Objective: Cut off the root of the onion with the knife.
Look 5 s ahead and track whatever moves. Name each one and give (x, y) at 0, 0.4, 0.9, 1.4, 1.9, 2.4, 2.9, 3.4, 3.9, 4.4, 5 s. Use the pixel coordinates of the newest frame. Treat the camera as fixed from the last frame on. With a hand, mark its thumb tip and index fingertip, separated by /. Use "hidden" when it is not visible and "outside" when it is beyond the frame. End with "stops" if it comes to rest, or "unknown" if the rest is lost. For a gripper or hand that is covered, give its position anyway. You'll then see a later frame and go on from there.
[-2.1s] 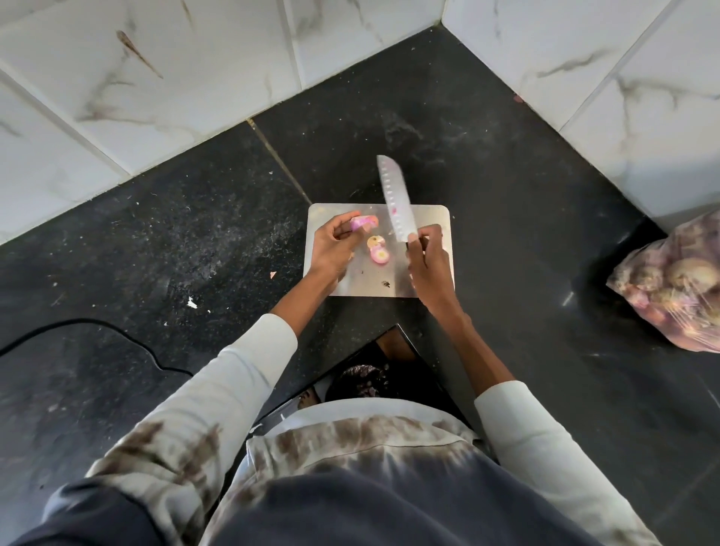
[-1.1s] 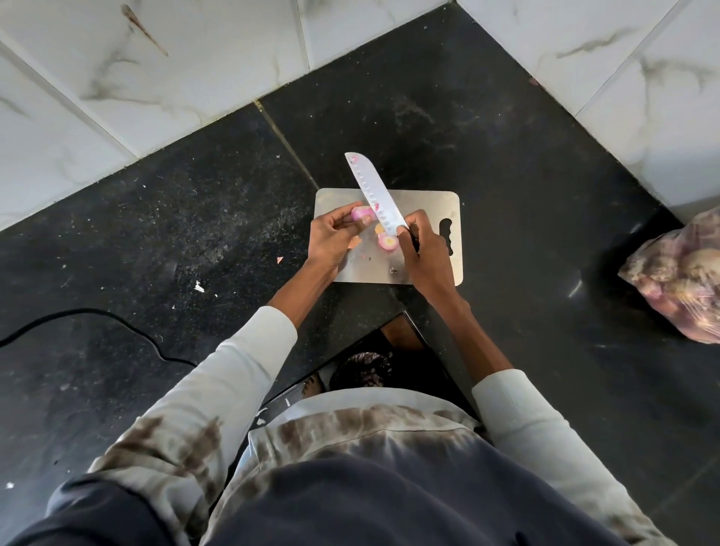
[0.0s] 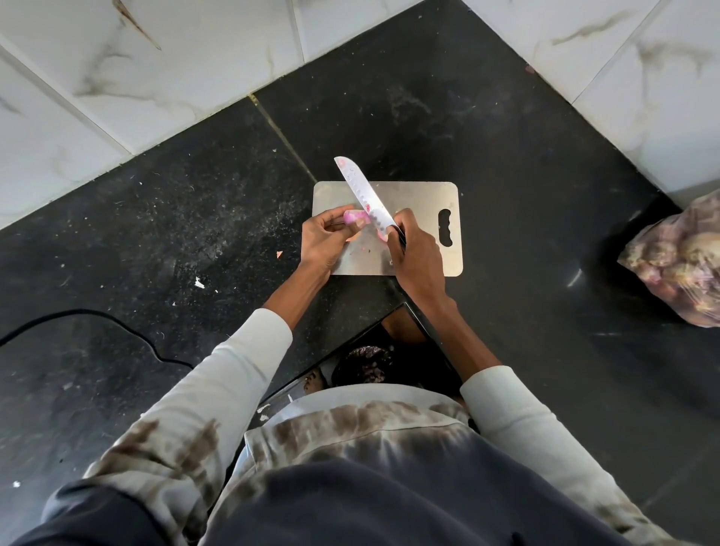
black-handled kitchen knife: (376, 209) (391, 211) (367, 216) (377, 214) (363, 216) (368, 215) (408, 210) (424, 229) (402, 177) stops
left hand: (365, 220)/(355, 211) (365, 218)/(355, 210) (360, 220)/(350, 210) (362, 222)/(354, 209) (359, 220)/(345, 211) (351, 222)/(359, 215) (350, 211)/(360, 211) (354, 215)/(358, 209) (366, 219)/(354, 199) (351, 213)/(353, 198) (354, 211)/(352, 200)
right hand: (389, 228)/(395, 224) (402, 230)/(408, 229) (385, 236)/(391, 238) (389, 231)/(400, 239) (384, 237)/(391, 239) (386, 234)/(392, 235) (420, 229)/(420, 232) (421, 245)/(432, 236) (366, 213)/(368, 192) (370, 207)/(373, 204) (375, 207)/(378, 202)

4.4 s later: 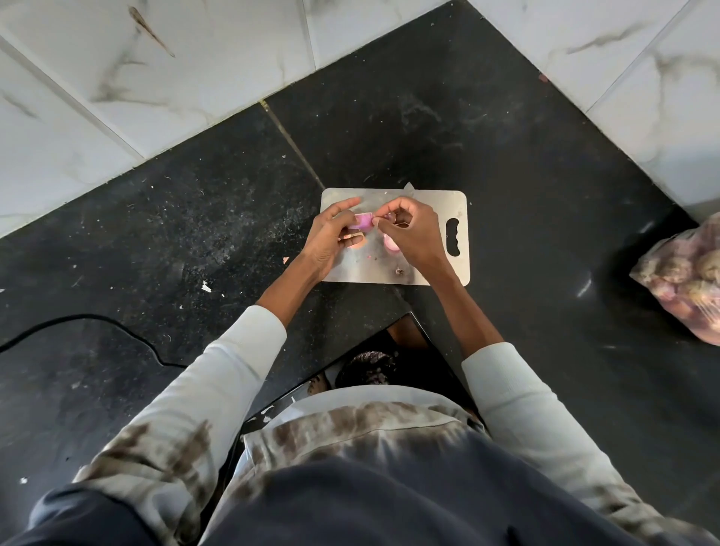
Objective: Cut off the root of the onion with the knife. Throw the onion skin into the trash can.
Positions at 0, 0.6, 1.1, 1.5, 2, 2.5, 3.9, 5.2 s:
black-handled kitchen knife: (409, 187) (409, 187) (409, 187) (417, 221) (426, 228) (367, 213) (353, 227) (430, 237)
small red onion: (361, 222) (363, 219) (349, 210) (354, 214) (363, 209) (352, 209) (344, 210) (336, 231)
left hand: (357, 221)/(360, 206) (361, 220)/(360, 207) (342, 208)/(339, 200) (351, 219)/(346, 204) (356, 208)/(356, 206) (349, 208)/(351, 205) (340, 217)/(343, 210) (332, 219)/(353, 209)
right hand: (377, 216)/(380, 213) (382, 216)/(385, 210) (387, 227)/(389, 226) (426, 237)/(437, 221) (438, 241)/(446, 243) (388, 224)/(394, 232) (376, 238)/(383, 242) (428, 252)/(441, 245)

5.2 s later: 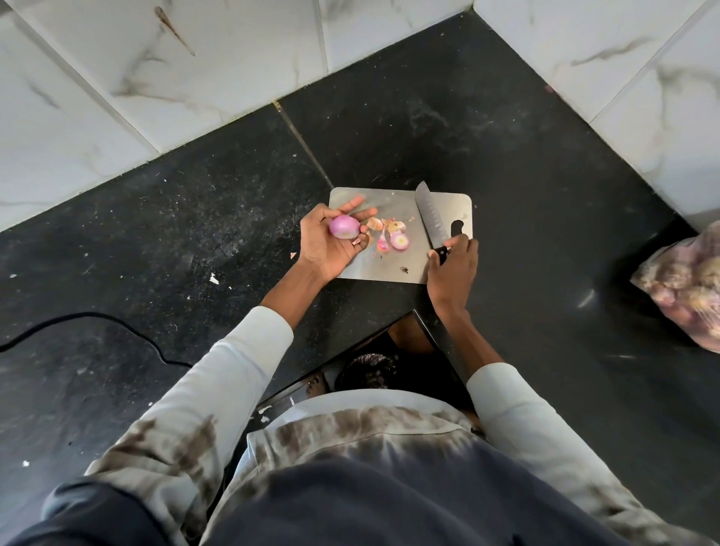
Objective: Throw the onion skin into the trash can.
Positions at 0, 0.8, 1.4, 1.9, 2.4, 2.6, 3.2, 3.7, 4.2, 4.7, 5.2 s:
small red onion: (344, 227) (352, 219) (380, 213) (368, 203) (360, 196) (356, 200) stops
onion skins and trimmings: (389, 234) (389, 234) (389, 234) (389, 234) (389, 234) (389, 234) (371, 230) (364, 228) (354, 233) (353, 240) (359, 229)
left hand: (341, 215)/(362, 207) (344, 206)/(364, 197) (384, 231)/(375, 201) (373, 218)/(363, 195) (364, 207)/(352, 183) (356, 211)/(351, 188) (343, 229)/(346, 221) (351, 238)/(359, 227) (361, 236)/(367, 242) (352, 221)/(356, 245) (363, 240)/(365, 247)
right hand: (433, 252)/(446, 245) (352, 230)/(364, 222) (391, 210)/(388, 223) (435, 233)/(426, 222) (419, 234)/(418, 219) (401, 235)/(409, 213) (385, 239)/(392, 220) (359, 249)/(374, 221) (371, 237)/(368, 240) (372, 243)/(374, 236) (379, 247)/(371, 236)

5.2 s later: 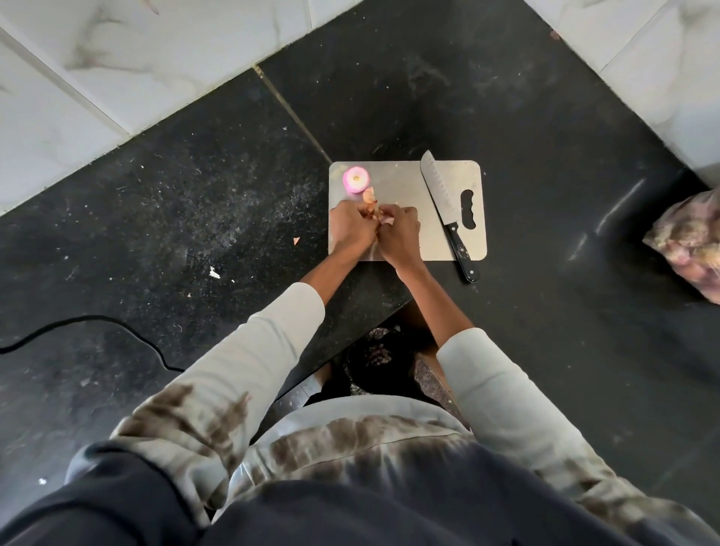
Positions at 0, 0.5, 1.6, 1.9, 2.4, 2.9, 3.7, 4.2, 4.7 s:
onion skins and trimmings: (375, 211) (370, 203) (334, 226) (337, 231) (351, 222) (344, 231) (369, 277) (400, 366) (389, 359)
left hand: (370, 219)/(372, 226) (377, 209)/(370, 210) (326, 218)/(340, 205) (330, 222)/(350, 211) (346, 209)/(355, 208) (338, 215)/(354, 213) (365, 261)/(378, 263) (397, 364)/(408, 361) (383, 355)/(389, 355)
right hand: (389, 226)/(378, 214) (388, 229)/(375, 221) (365, 196)/(376, 186) (370, 195)/(376, 195) (405, 185)/(401, 182) (381, 228)/(384, 212) (377, 271)/(378, 269) (409, 360)/(408, 364) (393, 361)/(387, 362)

